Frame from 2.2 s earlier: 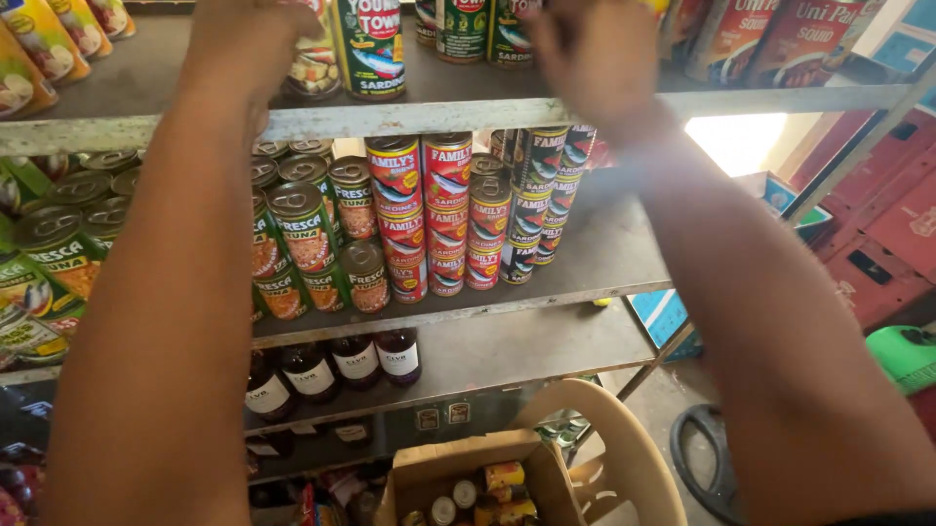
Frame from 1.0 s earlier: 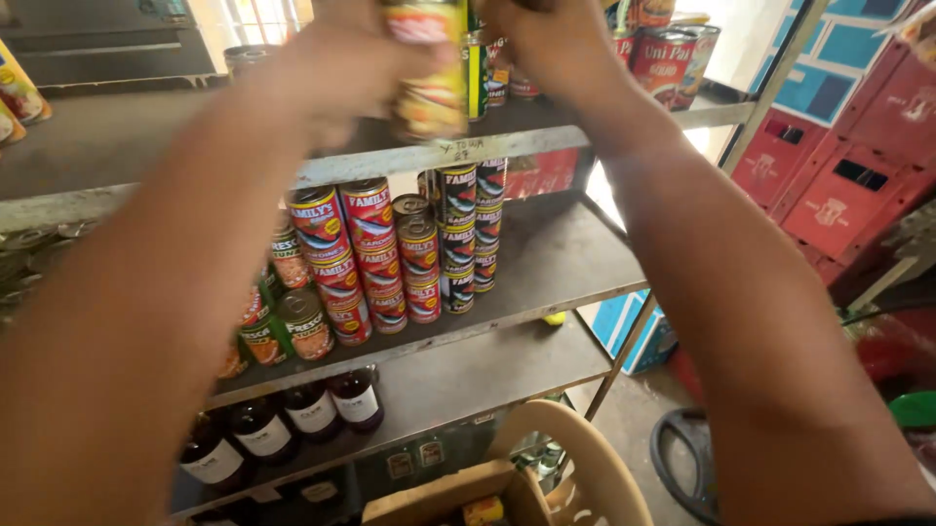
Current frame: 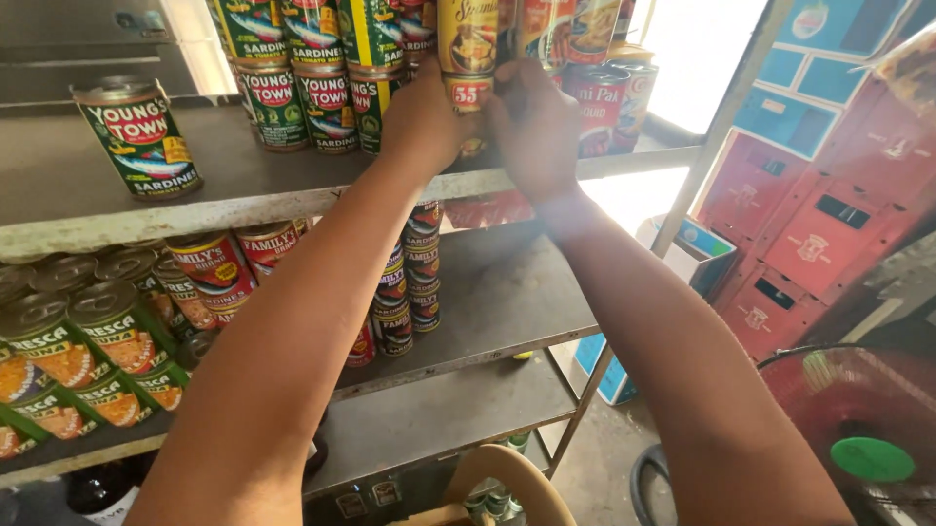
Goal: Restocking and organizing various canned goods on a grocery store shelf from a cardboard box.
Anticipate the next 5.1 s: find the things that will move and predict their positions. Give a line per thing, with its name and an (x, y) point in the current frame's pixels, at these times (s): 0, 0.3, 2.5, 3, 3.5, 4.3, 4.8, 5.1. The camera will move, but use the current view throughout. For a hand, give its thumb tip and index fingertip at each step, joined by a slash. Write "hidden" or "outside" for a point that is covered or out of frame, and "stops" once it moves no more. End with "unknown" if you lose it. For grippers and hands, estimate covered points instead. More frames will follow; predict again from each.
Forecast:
left hand: (487, 120)/(445, 72) (485, 115)/(448, 68) (153, 360)/(151, 348) unknown
right hand: (486, 95)/(502, 78) (485, 106)/(496, 106) unknown

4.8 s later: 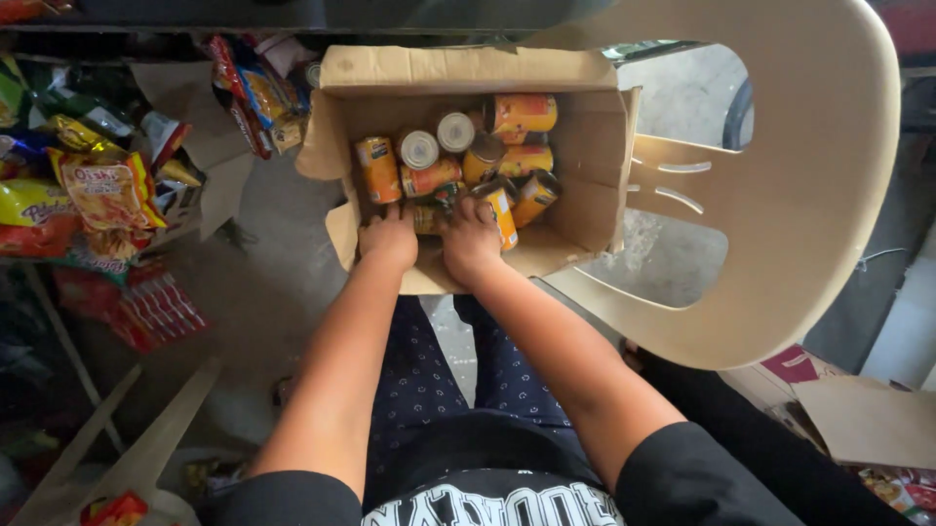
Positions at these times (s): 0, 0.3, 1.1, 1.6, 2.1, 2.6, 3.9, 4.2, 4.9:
green and yellow Mega sardines can: (423, 219) (422, 232) (234, 456) hidden hidden hidden hidden hidden hidden
green and yellow Mega sardines can: (450, 202) (450, 213) (401, 324) hidden hidden hidden hidden hidden hidden
left hand: (406, 230)/(408, 208) (407, 239)/(399, 221) (363, 320)/(334, 269) (372, 351)/(266, 14) unknown
right hand: (448, 238)/(443, 219) (449, 246)/(438, 226) (413, 308)/(410, 250) unknown

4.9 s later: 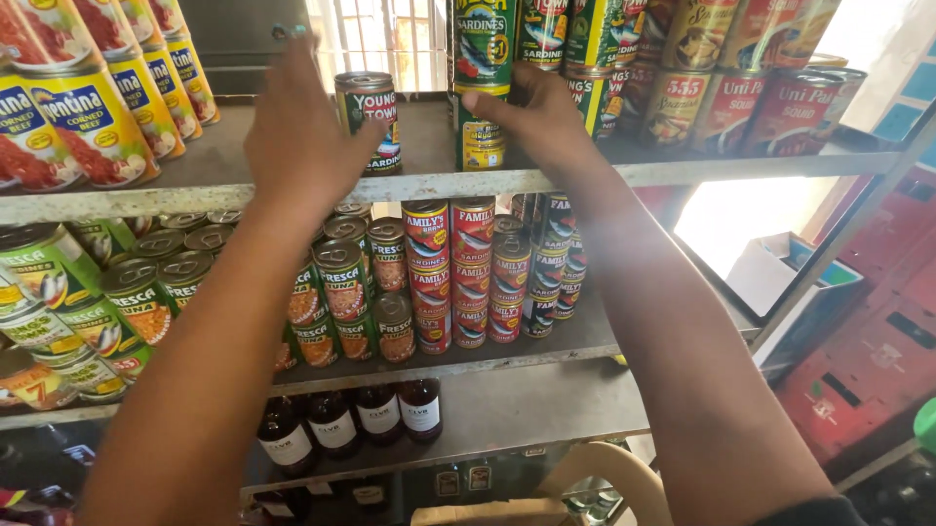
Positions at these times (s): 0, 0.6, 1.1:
green and yellow Mega sardines can: (481, 131) (500, 118) (456, 44)
green and yellow Mega sardines can: (484, 41) (501, 39) outside
green Young's Town sardines can: (370, 123) (408, 117) (430, 127)
left hand: (385, 123)/(322, 65) (426, 152)/(381, 110) (444, 156)/(398, 101)
right hand: (472, 99)/(475, 83) (485, 74)/(490, 56) outside

